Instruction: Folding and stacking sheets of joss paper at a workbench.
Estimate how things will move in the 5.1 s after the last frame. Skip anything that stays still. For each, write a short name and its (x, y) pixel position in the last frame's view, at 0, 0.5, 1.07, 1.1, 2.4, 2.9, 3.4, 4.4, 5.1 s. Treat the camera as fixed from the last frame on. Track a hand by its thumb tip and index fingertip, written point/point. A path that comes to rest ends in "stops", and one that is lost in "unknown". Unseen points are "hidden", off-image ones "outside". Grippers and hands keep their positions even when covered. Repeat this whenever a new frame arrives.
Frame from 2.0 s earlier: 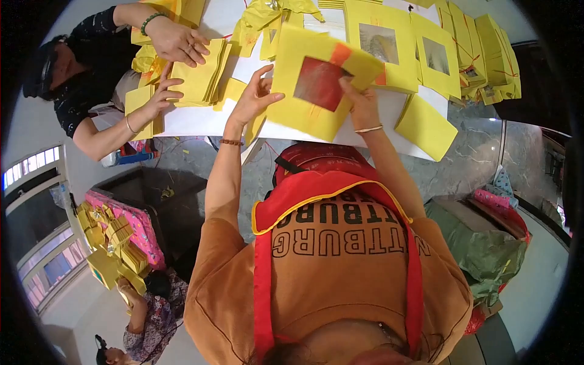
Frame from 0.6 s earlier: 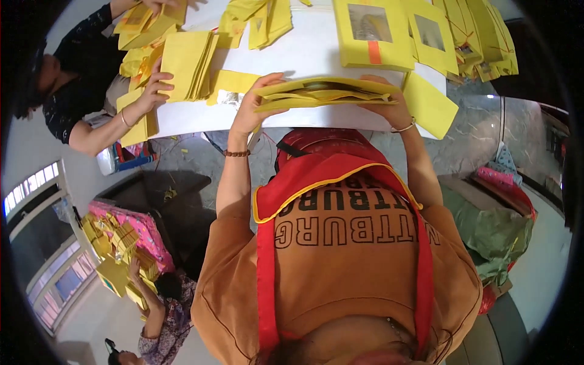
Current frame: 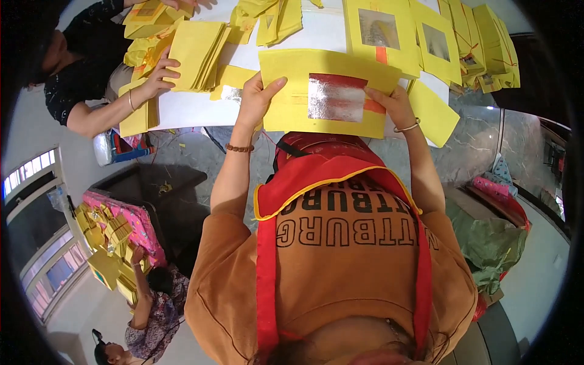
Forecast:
stack of yellow joss paper with foil square and orange stripe: (327, 95) (315, 116) (314, 103) (321, 103) (300, 77) (316, 93) (313, 87) (301, 74) (305, 76)
left hand: (285, 82)/(286, 74) (281, 117)/(273, 101) (288, 124)/(274, 108) (292, 123)/(278, 107) (275, 84)/(267, 68) (287, 97)/(272, 74) (297, 103)/(296, 77) (293, 103)/(297, 100) (285, 104)/(294, 100)
right hand: (369, 93)/(365, 88) (353, 108)/(345, 105) (356, 111)/(346, 104) (354, 111)/(345, 105) (329, 78)/(332, 66) (340, 105)/(348, 82) (335, 102)/(342, 80) (308, 90)/(310, 82) (309, 90)/(314, 83)

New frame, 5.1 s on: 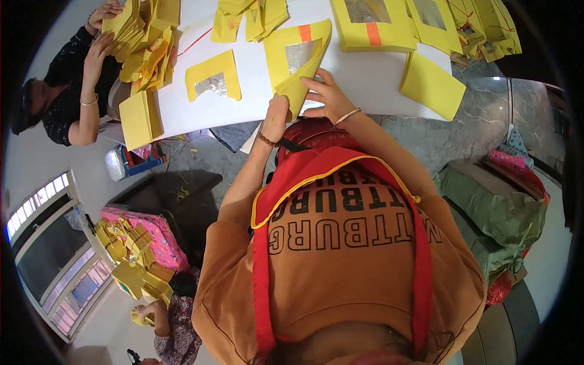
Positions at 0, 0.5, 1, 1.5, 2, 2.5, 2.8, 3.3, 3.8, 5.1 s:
stack of yellow joss paper with foil square and orange stripe: (299, 66) (300, 68) (302, 67) (300, 65) (298, 67) (301, 67) (297, 68) (287, 55) (228, 63) (302, 76)
yellow joss paper sheet with foil square: (429, 13) (429, 13) (429, 13) (429, 13) (429, 13) (429, 13) (432, 12) (493, 28) (294, 63) hidden
left hand: (283, 96)/(292, 91) (299, 101)/(302, 91) (324, 115)/(322, 91) (311, 115)/(320, 92) (303, 113)/(318, 93) (305, 114)/(320, 93) (303, 114)/(318, 94) (280, 96)/(281, 83) (222, 97)/(225, 88) (316, 120)/(325, 99)
right hand: (304, 79)/(310, 71) (323, 72)/(305, 76) (331, 71)/(311, 71) (321, 73)/(309, 72) (372, 85)/(364, 73) (450, 39)/(453, 40) (454, 37)/(454, 35) (499, 33)/(492, 20) (340, 52)/(331, 43) (341, 95)/(334, 88)

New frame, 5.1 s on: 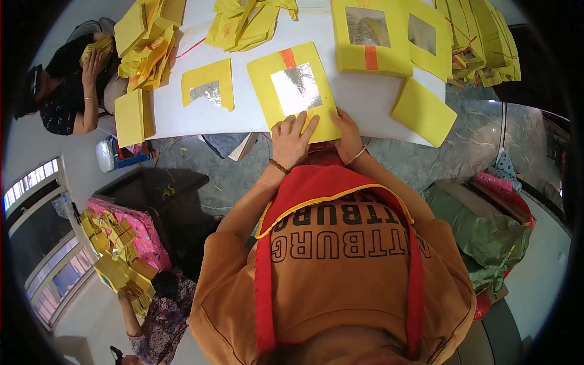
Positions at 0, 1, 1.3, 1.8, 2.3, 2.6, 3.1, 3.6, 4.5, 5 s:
stack of yellow joss paper with foil square and orange stripe: (296, 92) (313, 84) (314, 92) (316, 85) (309, 98) (307, 102) (306, 114) (307, 114) (306, 100) (302, 92)
left hand: (306, 136)/(316, 117) (279, 71)/(280, 60) (272, 78)/(271, 73) (272, 80)/(271, 75) (270, 85)/(273, 75) (259, 79)/(252, 58) (301, 95)/(308, 87) unknown
right hand: (333, 114)/(326, 106) (363, 103)/(359, 87) (365, 120)/(370, 96) (357, 107)/(355, 95) (344, 100)/(340, 92) (344, 99)/(338, 90) (341, 105)/(331, 94) (341, 89)/(331, 77) (362, 81)/(359, 74) (331, 95)/(332, 93)

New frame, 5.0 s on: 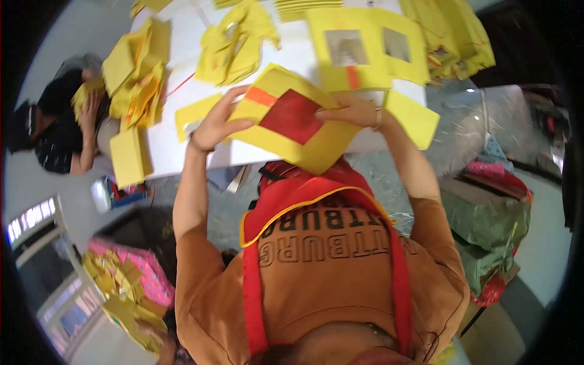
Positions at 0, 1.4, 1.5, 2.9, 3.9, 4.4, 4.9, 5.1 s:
stack of yellow joss paper with foil square and orange stripe: (294, 119) (277, 122) (277, 122) (281, 129) (280, 118) stops
torn yellow joss paper piece with foil: (193, 117) (193, 117) (193, 117) (193, 117) (193, 117) (193, 117) (196, 119) (209, 59)
left hand: (253, 122)/(252, 84) (254, 128)/(247, 105) (253, 127)/(247, 104) (278, 162)/(284, 145) (260, 141)/(278, 133) (257, 141)/(278, 131) (219, 118)/(213, 111) (200, 72)/(197, 65)
right hand: (321, 118)/(321, 115) (302, 84)/(293, 83) (303, 85)/(294, 82) (333, 136)/(330, 127) (290, 130)/(284, 107) (293, 132)/(287, 110) (289, 133)/(283, 111) (289, 135)/(283, 112)

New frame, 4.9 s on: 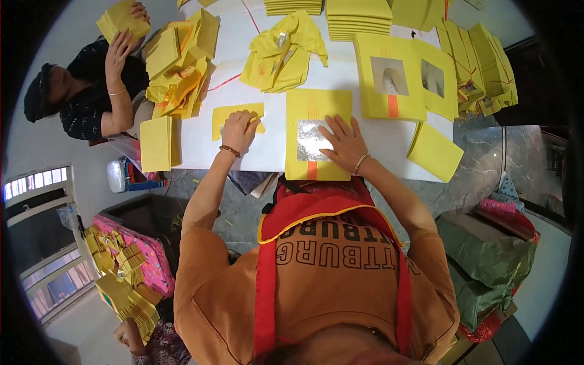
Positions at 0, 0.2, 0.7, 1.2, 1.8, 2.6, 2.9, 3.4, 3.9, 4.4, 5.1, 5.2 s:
yellow joss paper sheet with foil square: (433, 78) (433, 78) (433, 78) (433, 78) (433, 78) (460, 74) (422, 83) (383, 140) (400, 136) (399, 122) (350, 141) (353, 146)
torn yellow joss paper piece with foil: (237, 119) (267, 64) (329, 56) stops
pile of crumpled yellow paper scraps: (283, 53) (283, 53) (285, 41) (300, 42) (296, 60) stops
left hand: (259, 122)/(254, 114) (254, 74)/(253, 67) (285, 67)/(253, 58) (309, 54)/(280, 36) (366, 89)/(373, 79) (354, 113)/(357, 102) (391, 112)/(377, 85) (285, 161)/(278, 154) (295, 165)/(278, 157) (288, 161)/(283, 156) (289, 170)/(283, 160) (296, 170)/(290, 160)
right hand: (324, 149)/(322, 127) (324, 151)/(322, 128) (324, 151)/(323, 129) (318, 152)/(318, 129) (410, 111)/(410, 108) (479, 90)/(473, 85) (462, 98)/(458, 86) (415, 132)/(409, 124) (433, 134)/(427, 123) (433, 123)/(426, 112) (346, 134)/(342, 128) (349, 132)/(341, 131)

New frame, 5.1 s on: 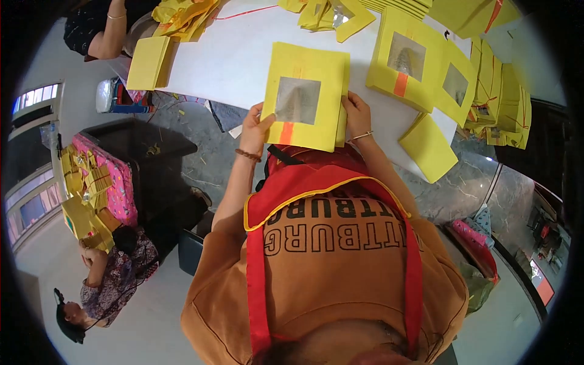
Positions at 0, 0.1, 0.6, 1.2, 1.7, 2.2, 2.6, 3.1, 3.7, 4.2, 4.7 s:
stack of yellow joss paper with foil square and orange stripe: (304, 96) (308, 98) (314, 98) (314, 86) (321, 81) (334, 92) (325, 84) (308, 86) (310, 102) (311, 89) (312, 85)
left hand: (272, 115)/(269, 103) (279, 117)/(277, 106) (287, 117)/(282, 105) (291, 94)/(289, 78) (300, 81)/(310, 52) (293, 80)/(294, 70) (287, 52)/(287, 40) (288, 110)/(302, 99) (287, 127)/(294, 112) (290, 111)/(290, 92) (289, 89)/(284, 88)
right hand: (343, 96)/(340, 90) (347, 96)/(339, 92) (345, 95)/(339, 95) (343, 93)/(343, 78) (358, 99)/(347, 83) (369, 122)/(371, 106) (359, 101)/(358, 93) (331, 108)/(329, 106) (335, 130)/(329, 117) (334, 116)/(333, 101) (336, 99)/(349, 83)

